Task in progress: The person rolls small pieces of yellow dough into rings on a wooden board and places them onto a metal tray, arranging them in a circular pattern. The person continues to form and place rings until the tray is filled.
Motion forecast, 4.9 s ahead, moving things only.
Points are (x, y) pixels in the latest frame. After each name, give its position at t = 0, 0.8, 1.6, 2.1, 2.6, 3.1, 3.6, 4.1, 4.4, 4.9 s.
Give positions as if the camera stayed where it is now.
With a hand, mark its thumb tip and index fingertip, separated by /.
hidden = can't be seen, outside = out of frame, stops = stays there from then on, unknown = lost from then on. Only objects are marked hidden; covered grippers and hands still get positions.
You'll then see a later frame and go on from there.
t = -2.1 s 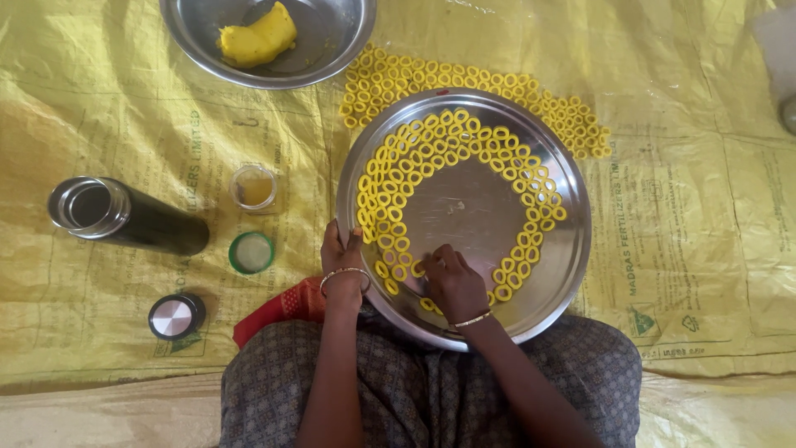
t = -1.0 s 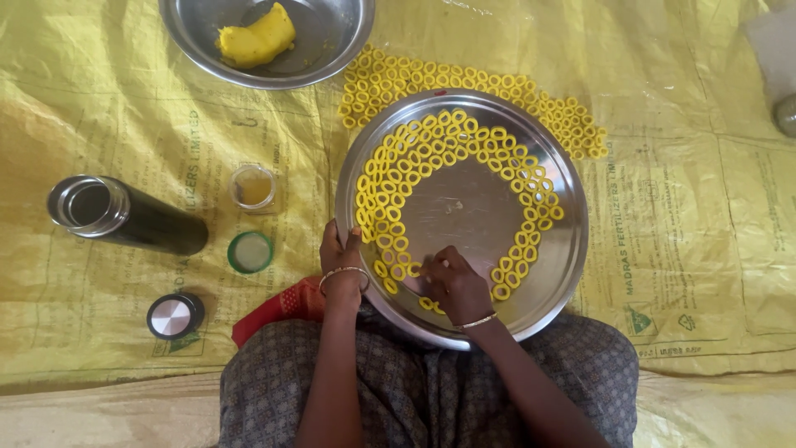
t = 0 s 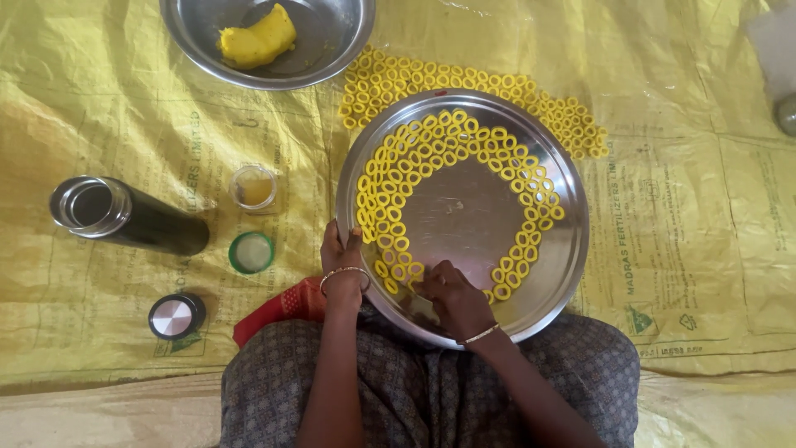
yellow dough ring: hidden (451, 297) (430, 279) stops
yellow dough ring: hidden hidden hidden (452, 298) (435, 296) stops
yellow dough ring: hidden hidden hidden hidden hidden hidden (470, 298) (451, 296) stops
right hand: (438, 300)/(416, 287) (460, 296)/(444, 285) (448, 289)/(432, 278) (469, 295)/(452, 283) (459, 304)/(435, 298) (453, 305)/(430, 295) (485, 290)/(471, 281) (472, 302)/(451, 295) (466, 310)/(445, 296) (495, 290)/(479, 281)

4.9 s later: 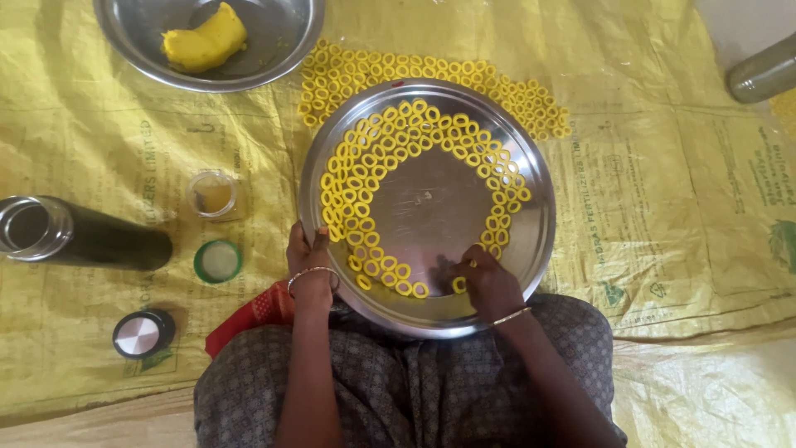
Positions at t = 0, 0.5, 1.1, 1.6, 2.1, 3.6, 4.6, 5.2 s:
yellow dough ring: (459, 285) (443, 285) (434, 289) stops
yellow dough ring: (363, 283) (363, 283) (363, 283) (367, 285) (451, 286) stops
right hand: (467, 279)/(450, 272) (450, 300)/(446, 288) (449, 298)/(440, 288) (378, 305)/(369, 283) (442, 290)/(433, 276) (480, 288)/(475, 281) (501, 278)/(496, 266) (499, 274)/(494, 263)

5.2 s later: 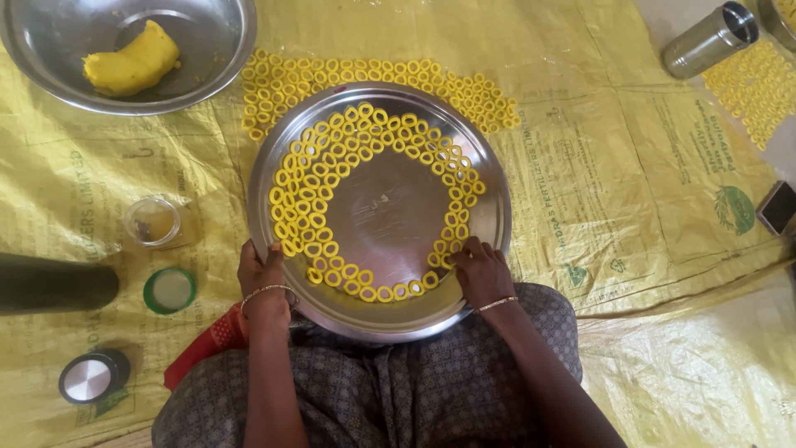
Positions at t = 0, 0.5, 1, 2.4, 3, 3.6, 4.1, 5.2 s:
left hand: (277, 242)/(272, 233) (277, 243)/(272, 235) (276, 239)/(272, 232) (273, 242)/(271, 235) (273, 245)/(272, 238) (285, 252)/(261, 237) (277, 246)/(256, 234) (275, 269)/(246, 247)
right hand: (457, 270)/(451, 260) (447, 265)/(444, 259) (447, 283)/(442, 274) (431, 279)/(425, 263) (462, 260)/(457, 251) (498, 229)/(503, 205) (491, 251)/(506, 229) (388, 258)/(377, 250)

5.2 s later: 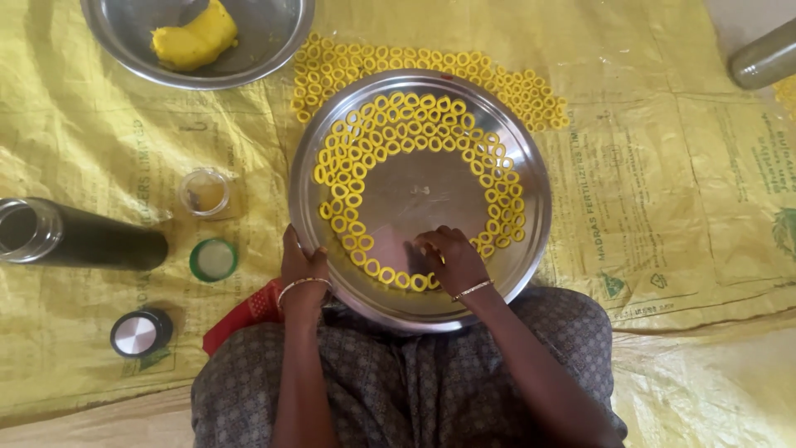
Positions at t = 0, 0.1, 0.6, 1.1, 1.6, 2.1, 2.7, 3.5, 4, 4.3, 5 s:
left hand: (321, 252)/(294, 229) (315, 239)/(285, 214) (324, 240)/(300, 221) (324, 238)/(295, 222) (323, 237)/(294, 220) (320, 230)/(298, 215) (315, 231)/(299, 217) stops
right hand: (430, 252)/(420, 243) (438, 258)/(427, 247) (546, 196)/(552, 173) (531, 242)/(556, 217) (493, 242)/(493, 215) (403, 259)/(379, 242) (385, 256)/(361, 242) (349, 251)/(344, 243) (350, 250)/(345, 242) (349, 249)/(341, 242) (370, 253)/(357, 246)

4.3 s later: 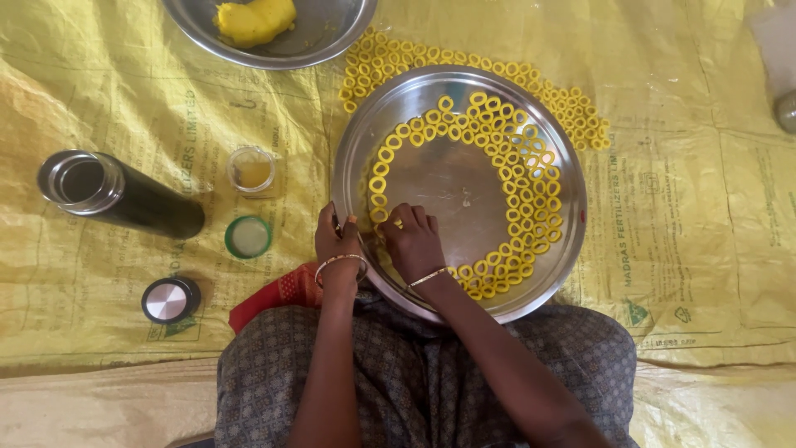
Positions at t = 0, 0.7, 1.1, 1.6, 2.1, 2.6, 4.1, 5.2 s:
right hand: (388, 238)/(382, 230) (408, 244)/(396, 236) (402, 261)/(396, 251) (404, 259)/(394, 249) (399, 253)/(393, 243) (422, 255)/(414, 247) (409, 270)/(404, 259) (436, 281)/(419, 275)

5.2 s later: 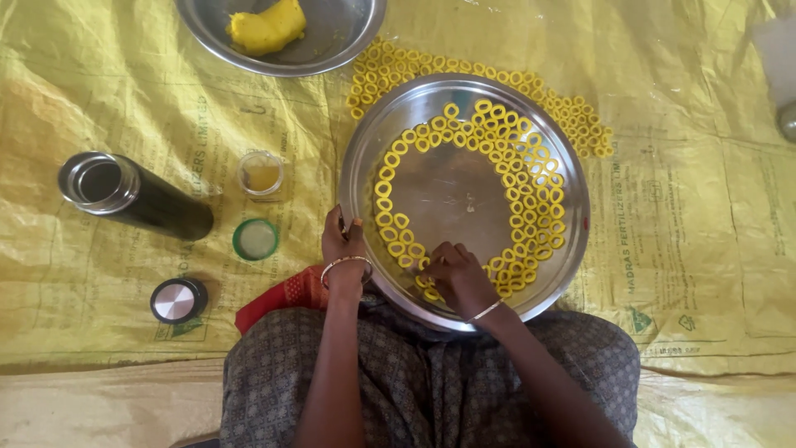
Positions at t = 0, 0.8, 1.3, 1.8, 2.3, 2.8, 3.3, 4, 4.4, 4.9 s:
right hand: (439, 285)/(423, 278) (420, 275)/(417, 269) (418, 281)/(407, 270) (418, 280)/(408, 270) (414, 227)/(410, 214) (414, 230)/(411, 217) (412, 233)/(413, 219) (455, 276)/(446, 264) (453, 276)/(441, 265) (443, 271)/(443, 259)

